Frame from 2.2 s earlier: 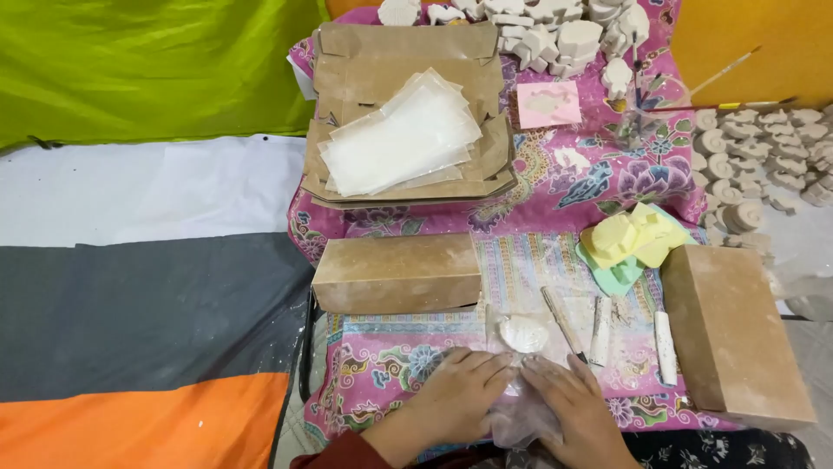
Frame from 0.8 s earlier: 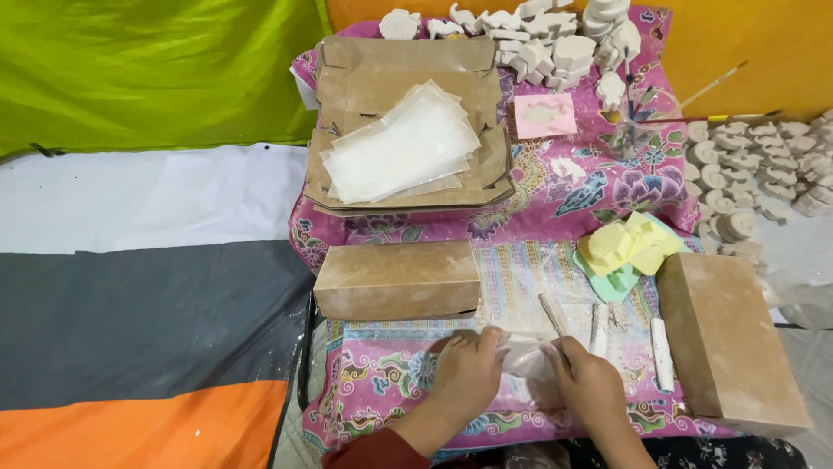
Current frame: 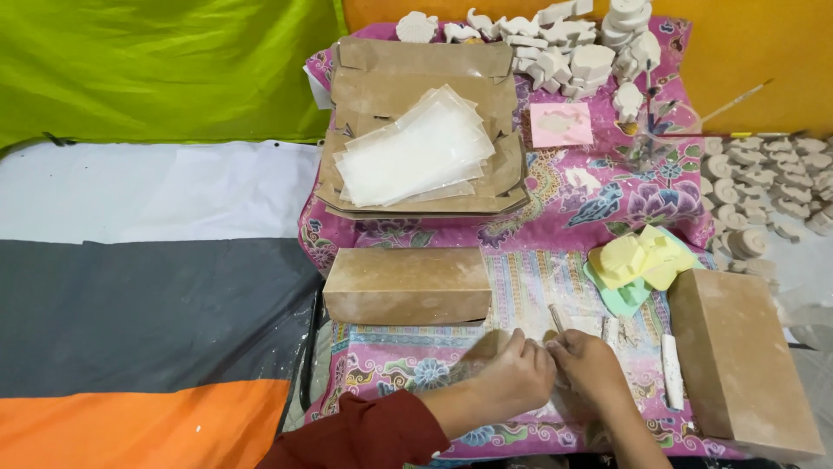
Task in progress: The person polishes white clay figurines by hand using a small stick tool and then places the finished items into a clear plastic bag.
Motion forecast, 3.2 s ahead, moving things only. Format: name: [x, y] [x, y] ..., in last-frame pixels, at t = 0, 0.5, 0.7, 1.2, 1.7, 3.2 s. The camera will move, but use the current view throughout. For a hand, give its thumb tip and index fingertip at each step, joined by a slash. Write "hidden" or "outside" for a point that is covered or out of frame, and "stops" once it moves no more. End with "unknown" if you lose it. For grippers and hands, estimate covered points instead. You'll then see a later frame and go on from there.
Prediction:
round white figurine in clear plastic bag: [547, 349] [495, 330] [476, 322] [462, 362] [455, 328] [376, 281]
small brown cardboard box with lid: [407, 285] [407, 285] [407, 285] [413, 278] [420, 274] [422, 255]
left hand: [539, 366]/[541, 351] [484, 355]/[469, 320] [465, 348]/[440, 319] [349, 321]/[335, 240] [348, 281]/[353, 237] [348, 247]/[351, 234]
right hand: [553, 347]/[553, 356] [521, 368]/[512, 331] [492, 347]/[485, 336] [480, 367]/[468, 360] [464, 326]/[458, 324] [378, 283]/[386, 279]

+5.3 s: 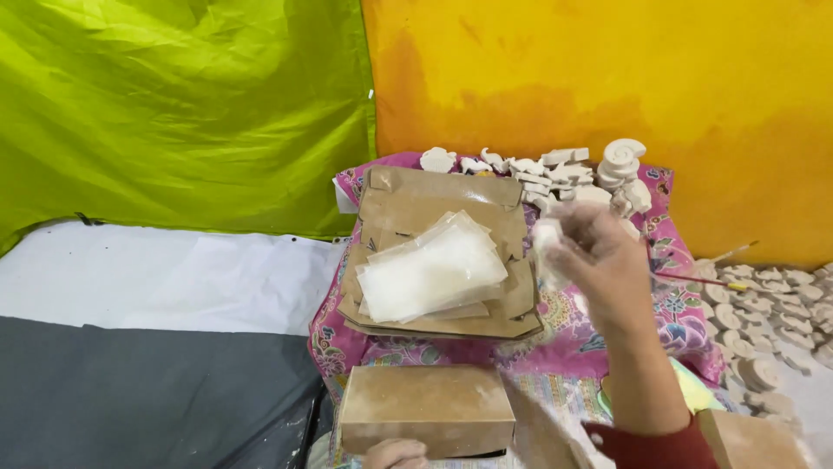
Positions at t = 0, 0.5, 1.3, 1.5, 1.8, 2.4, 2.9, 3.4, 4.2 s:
white star-shaped clay figurine: [548, 248] outside outside outside outside outside outside outside outside
left hand: [423, 459]/[418, 452] outside outside/[570, 455] outside/[574, 460] outside/[579, 466] outside/[576, 467] outside/[572, 461] outside/[569, 466] outside
right hand: [551, 254]/[555, 216] outside outside outside outside outside outside outside outside

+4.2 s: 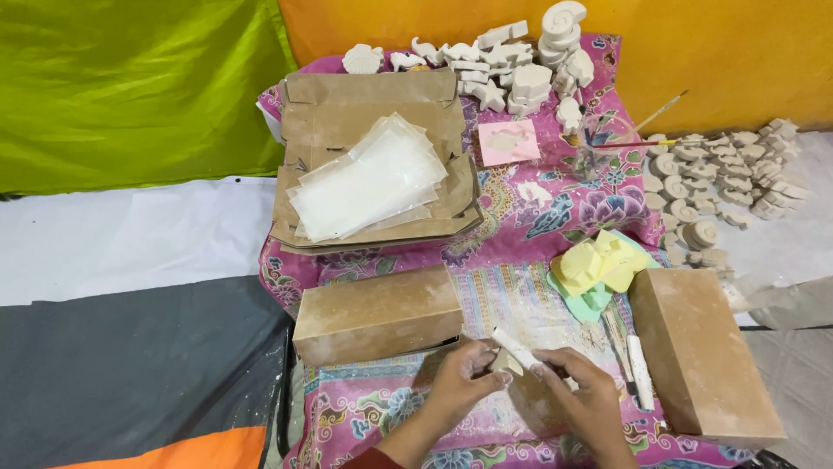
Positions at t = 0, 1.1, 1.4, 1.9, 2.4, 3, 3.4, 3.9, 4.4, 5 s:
white rolled sanding stick: [521, 353] [535, 348] [534, 345] [526, 341] [501, 351] [529, 331] [518, 339] [517, 338] [506, 351] [517, 350]
left hand: [509, 381]/[500, 344] [503, 382]/[495, 341] [497, 384]/[492, 343] [493, 381]/[489, 339] [495, 374]/[497, 342] [492, 368]/[488, 329] [497, 372]/[494, 330] [495, 374]/[494, 338] [496, 377]/[501, 348] [491, 377]/[496, 340]
right hand: [538, 375]/[533, 354] [559, 370]/[559, 348] [552, 360]/[555, 344] [547, 363]/[552, 347] [528, 377]/[526, 358] [553, 356]/[557, 343] [543, 365]/[545, 347] [539, 365]/[542, 349] [532, 376]/[531, 359] [546, 367]/[540, 351]

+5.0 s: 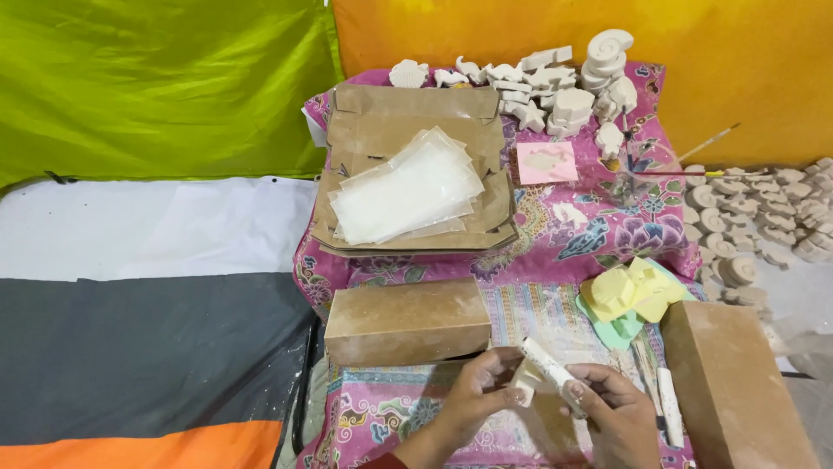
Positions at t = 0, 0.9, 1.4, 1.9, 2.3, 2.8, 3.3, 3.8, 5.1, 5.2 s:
white star-shaped clay figurine: [526, 380] [527, 370] [548, 336] [552, 327] [549, 324] [548, 328] [552, 323] [549, 331] [553, 324] [548, 323]
white rolled sanding stick: [552, 369] [553, 355] [569, 326] [571, 315] [579, 311] [570, 323] [582, 310] [573, 325] [584, 311] [577, 315]
left hand: [524, 393]/[529, 357] [520, 391]/[530, 351] [547, 351]/[552, 322] [552, 341]/[547, 319] [552, 343]/[542, 309] [548, 343]/[537, 308] [548, 337]/[542, 309] [549, 342]/[546, 312] [549, 339]/[545, 310] [545, 336]/[539, 306]
right hand: [576, 390]/[570, 372] [567, 382]/[574, 369] [582, 336]/[584, 317] [580, 328]/[580, 314] [588, 327]/[593, 312] [580, 335]/[581, 320] [589, 326]/[600, 310] [583, 338]/[586, 321] [592, 326]/[602, 310] [584, 331]/[591, 316]

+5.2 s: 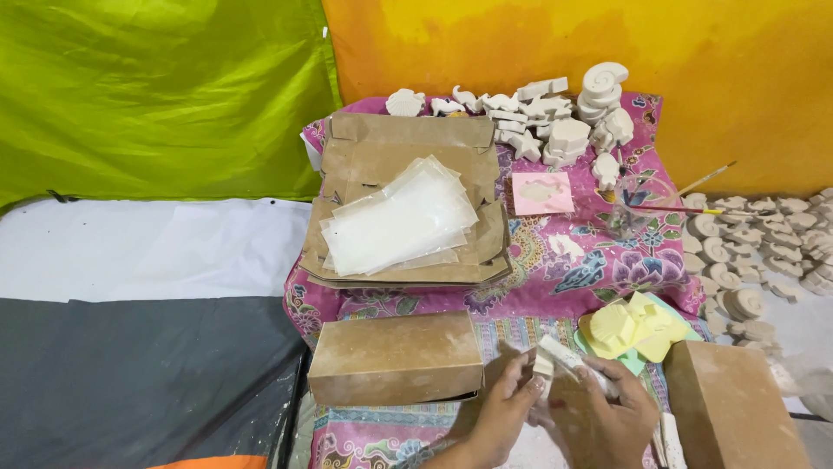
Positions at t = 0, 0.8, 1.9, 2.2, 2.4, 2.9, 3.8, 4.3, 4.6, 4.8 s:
white star-shaped clay figurine: [543, 369] [546, 380] [544, 375] [544, 372] [540, 381] stops
white rolled sanding stick: [573, 362] [560, 368] [572, 361] [572, 360] [562, 374] [579, 362] [561, 388] [564, 383] [567, 376] [565, 372]
left hand: [539, 383]/[534, 349] [544, 390]/[550, 372] [539, 391]/[541, 361] [540, 393]/[539, 359] [539, 392]/[542, 371] [543, 398]/[542, 367] [542, 408]/[540, 365] [543, 406]/[543, 361] [545, 402]/[545, 361] [545, 399]/[546, 375]
right hand: [581, 379]/[588, 364] [568, 381]/[570, 364] [583, 378]/[588, 363] [583, 378]/[589, 362] [569, 387]/[573, 370] [590, 374]/[596, 359] [562, 395]/[564, 381] [567, 387]/[566, 374] [569, 384]/[573, 371] [566, 382]/[567, 366]

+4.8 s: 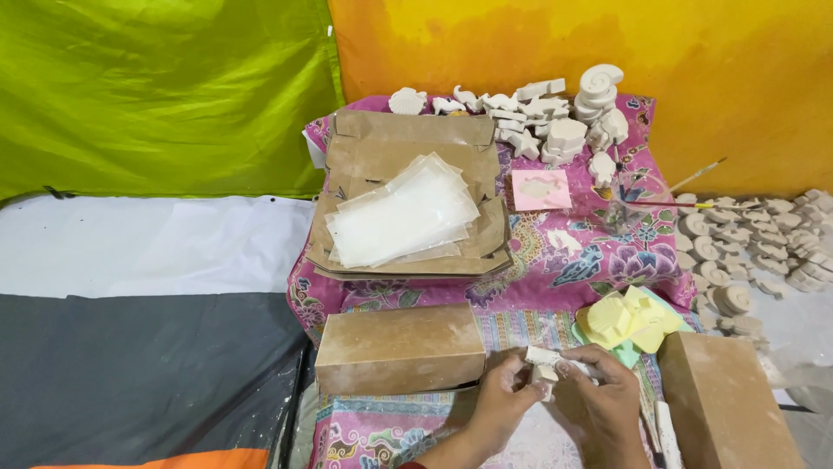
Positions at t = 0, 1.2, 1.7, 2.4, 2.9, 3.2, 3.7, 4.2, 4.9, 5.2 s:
white rolled sanding stick: [562, 362] [570, 363] [571, 356] [562, 374] [569, 359] [572, 356] [560, 367] [562, 344] [558, 352] [564, 362]
left hand: [543, 388]/[544, 365] [546, 389]/[546, 361] [543, 391]/[540, 354] [541, 391]/[534, 353] [542, 391]/[533, 351] [543, 388]/[541, 353] [544, 388]/[543, 354] [544, 394]/[542, 352] [537, 380]/[539, 350] [538, 387]/[527, 346]
right hand: [563, 371]/[565, 357] [575, 375]/[579, 360] [576, 370]/[578, 357] [564, 389]/[566, 375] [571, 373]/[576, 356] [575, 368]/[580, 356] [565, 379]/[565, 363] [557, 374]/[555, 356] [552, 377]/[553, 363] [572, 377]/[577, 353]

